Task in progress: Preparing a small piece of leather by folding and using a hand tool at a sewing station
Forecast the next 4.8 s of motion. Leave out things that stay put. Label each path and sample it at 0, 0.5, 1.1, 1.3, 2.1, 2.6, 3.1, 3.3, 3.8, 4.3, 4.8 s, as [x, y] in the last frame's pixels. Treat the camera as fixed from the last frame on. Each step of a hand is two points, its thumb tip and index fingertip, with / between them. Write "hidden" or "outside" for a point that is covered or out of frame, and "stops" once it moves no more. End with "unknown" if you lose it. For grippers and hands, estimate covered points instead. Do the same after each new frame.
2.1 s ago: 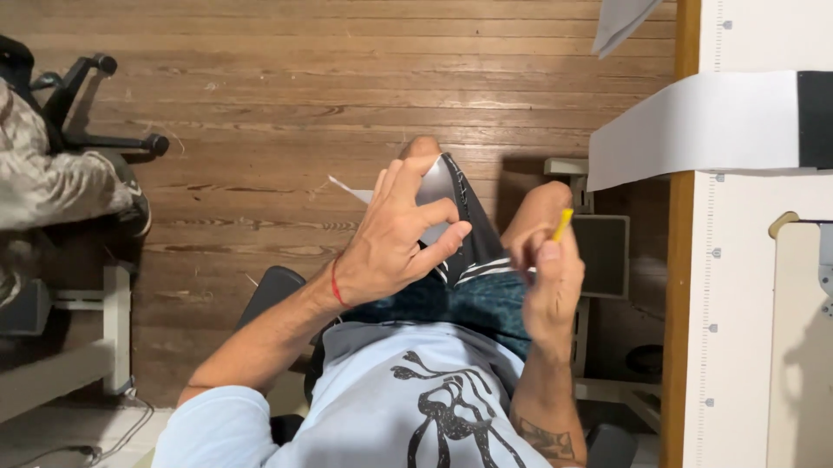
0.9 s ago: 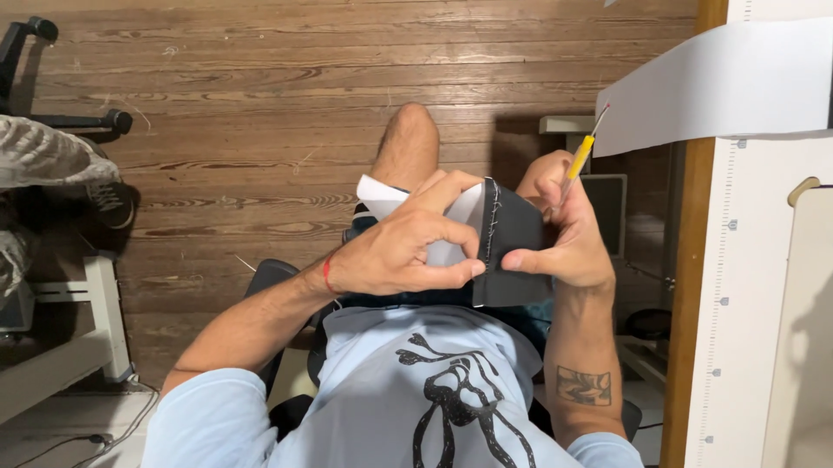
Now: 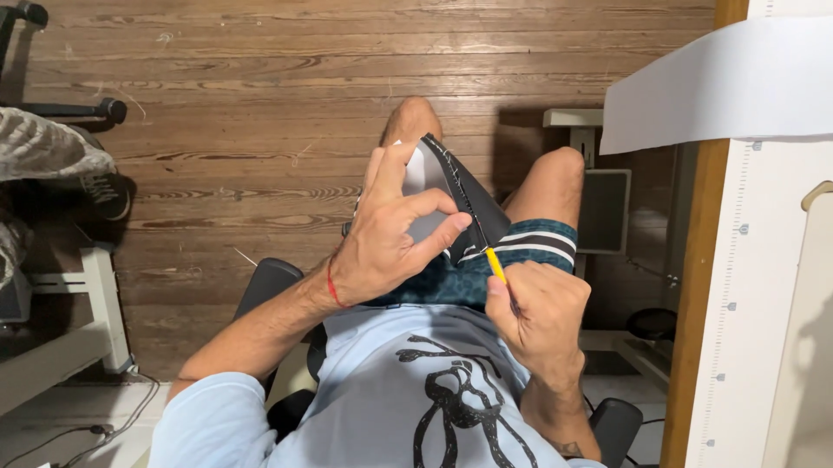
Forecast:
black and white stitched strip: [458, 192] [463, 191] [458, 195] [462, 205] [451, 206] [455, 209] [431, 191] [432, 189] [441, 191] stops
yellow seam ripper: [496, 265] [492, 259] [557, 236] [561, 239] [516, 324] [517, 311] [553, 210] [542, 235] [492, 270] [489, 257] [496, 247]
left hand: [467, 216]/[452, 216] [468, 217]/[452, 219] [469, 227]/[449, 227] [470, 241]/[451, 237] [481, 253]/[468, 256] [467, 256]/[463, 260] [448, 221]/[450, 227] [444, 212]/[446, 220] [456, 235]/[456, 229] [458, 239]/[454, 237] [460, 223]/[442, 220]
right hand: [493, 282]/[510, 310] [493, 272]/[506, 299] [545, 251]/[518, 273] [468, 278]/[531, 265] [466, 243]/[504, 300] [464, 244]/[507, 298] [469, 239]/[513, 226] [542, 253]/[517, 267] [500, 281]/[516, 316] [500, 272]/[495, 290] [515, 259]/[508, 296]

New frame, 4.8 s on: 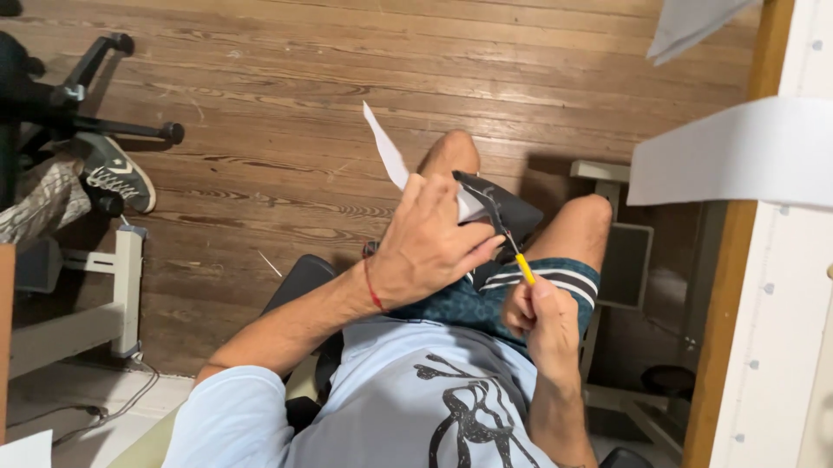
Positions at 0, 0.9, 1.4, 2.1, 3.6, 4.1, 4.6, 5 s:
black and white stitched strip: [488, 205] [476, 216] [480, 213] [476, 202] [482, 213] [481, 215] [503, 221] [498, 220]
yellow seam ripper: [525, 269] [561, 301] [539, 334] [588, 235] [529, 277] [563, 301] [552, 328] [556, 336]
left hand: [499, 237]/[481, 234] [488, 251]/[468, 252] [500, 267]/[489, 263] [490, 243]/[486, 237] [502, 257]/[486, 251] [478, 251]/[472, 256] [487, 258]/[481, 266] [512, 272]/[501, 266]
right hand: [543, 282]/[531, 319] [511, 263]/[539, 301] [500, 254]/[524, 318] [515, 240]/[552, 255] [541, 291]/[521, 323] [494, 270]/[552, 309] [521, 253]/[548, 313] [530, 253]/[545, 320]

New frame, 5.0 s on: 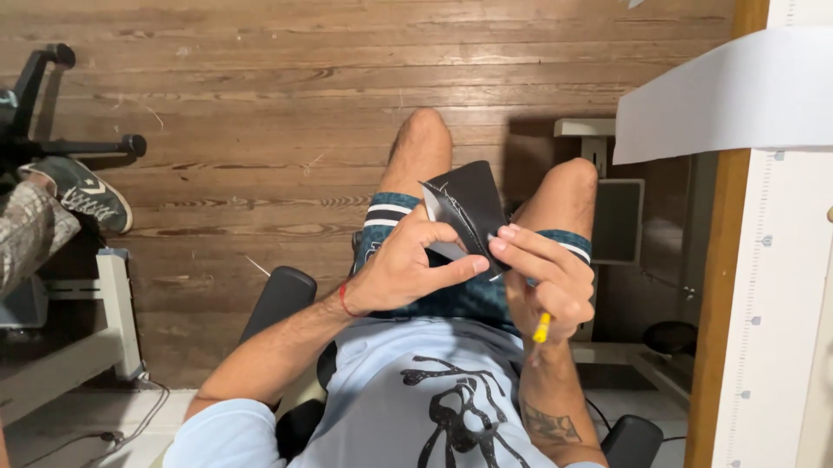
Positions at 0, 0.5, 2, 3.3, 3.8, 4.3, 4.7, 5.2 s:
black and white stitched strip: [469, 211] [453, 207] [452, 198] [451, 193] [447, 195] [446, 187] [451, 193] [448, 198]
yellow seam ripper: [541, 328] [583, 242] [510, 279] [493, 258] [493, 260] [501, 272] [495, 268] [490, 262]
left hand: [489, 265]/[478, 259] [475, 248]/[466, 241] [479, 245]/[470, 238] [471, 233]/[456, 228] [472, 239]/[456, 231] [464, 223]/[457, 214] [471, 234]/[463, 226] [474, 241]/[461, 237]
right hand: [506, 243]/[530, 311] [508, 253]/[548, 260] [518, 287]/[515, 323] [498, 268]/[490, 301] [496, 269]/[489, 299] [512, 280]/[502, 329] [507, 278]/[497, 324] [498, 271]/[486, 305]

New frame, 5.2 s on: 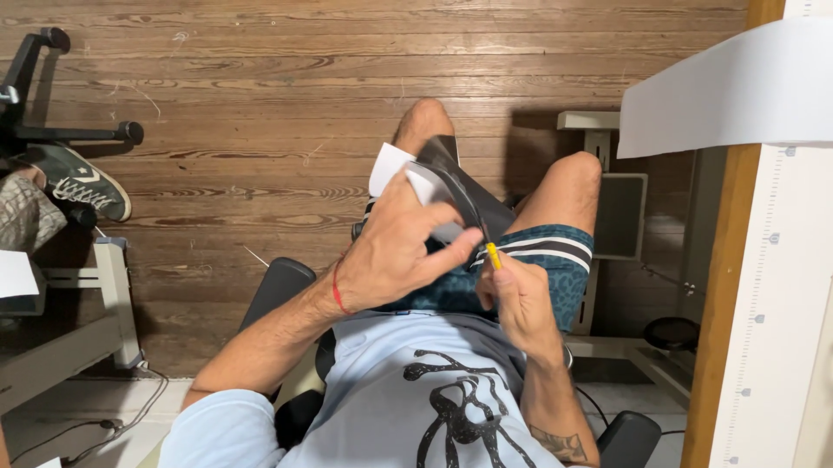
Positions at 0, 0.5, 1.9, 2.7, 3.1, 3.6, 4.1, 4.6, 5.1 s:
black and white stitched strip: [453, 190] [477, 192] [520, 341] [470, 344] [461, 382] [456, 396] [445, 413] [439, 415] [437, 401]
yellow seam ripper: [493, 256] [607, 246] [599, 242] [596, 279] [543, 290] [498, 390] [488, 394] [485, 389] [484, 369]
left hand: [478, 234]/[465, 230] [495, 236]/[493, 235] [502, 364]/[538, 234] [474, 320]/[475, 322] [470, 383]/[469, 370] [461, 372]/[456, 360] [457, 386]/[463, 372] [451, 387]/[460, 373] [465, 373]/[458, 361]
right hand: [502, 265]/[489, 299] [501, 253]/[559, 256] [531, 327]/[579, 293] [499, 297]/[553, 297] [486, 332]/[517, 314] [489, 417]/[489, 416] [483, 410]/[500, 428] [478, 407]/[499, 426] [478, 391]/[486, 399]

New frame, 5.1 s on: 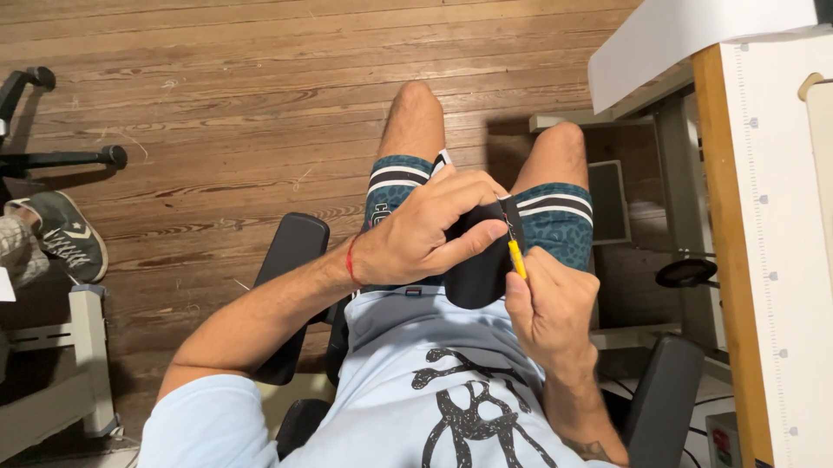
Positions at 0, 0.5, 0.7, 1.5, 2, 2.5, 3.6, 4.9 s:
black and white stitched strip: [479, 270] [481, 209] [473, 253] [476, 258] [489, 232] [496, 273] [484, 321] [451, 242]
yellow seam ripper: [517, 259] [514, 244] [515, 248] [516, 251] [518, 241] [632, 221] [627, 254] outside
left hand: [506, 225]/[494, 229] [497, 211]/[483, 206] [502, 212]/[492, 213] [504, 216]/[495, 218] [509, 234]/[499, 227] [513, 242]/[502, 242] [507, 305]/[478, 300] [433, 242]/[453, 203]
right hand: [516, 274]/[523, 298] [521, 264]/[520, 291] [511, 264]/[515, 282] [515, 269]/[516, 287] [517, 260]/[510, 284] [526, 235]/[579, 244] [504, 302]/[576, 274] [783, 277]/outside

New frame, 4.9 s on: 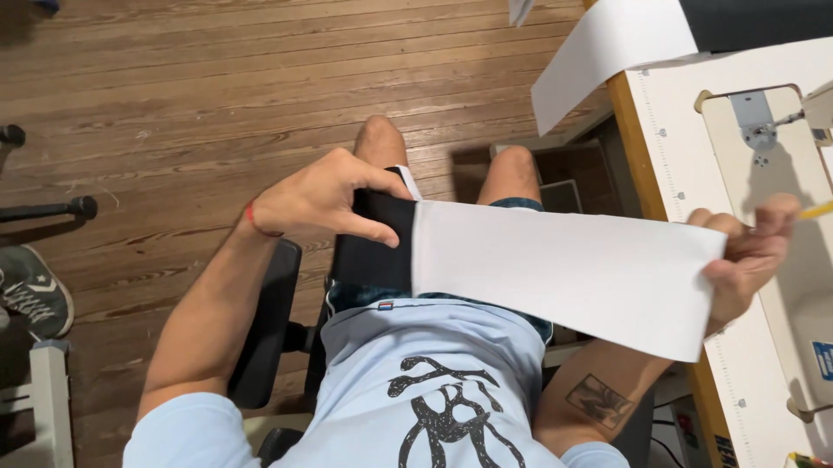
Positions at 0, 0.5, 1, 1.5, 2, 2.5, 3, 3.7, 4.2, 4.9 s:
black and white stitched strip: [416, 250] [503, 249] [503, 311] [506, 249] [486, 311] [497, 306] [490, 300] [494, 289] [503, 226] [497, 273]
yellow seam ripper: [815, 211] [744, 226] [668, 243] [660, 215] [558, 235] [575, 228] [597, 219] [615, 216] [594, 339] [651, 292]
left hand: [398, 248]/[414, 212] [419, 257]/[420, 247] [490, 311]/[501, 257] [468, 250]/[454, 240] [486, 298]/[476, 257] [491, 278]/[482, 265] [496, 267]/[488, 248] [495, 262]/[498, 240] [484, 273]/[494, 271] [509, 228]/[510, 217]
right hand: [705, 256]/[760, 226] [752, 259]/[788, 261] [545, 292]/[610, 261] [569, 266]/[607, 218] [490, 275]/[540, 262] [498, 271]/[552, 255] [508, 263]/[564, 247] [517, 257]/[578, 243] [548, 248]/[581, 320] [528, 262]/[575, 277]

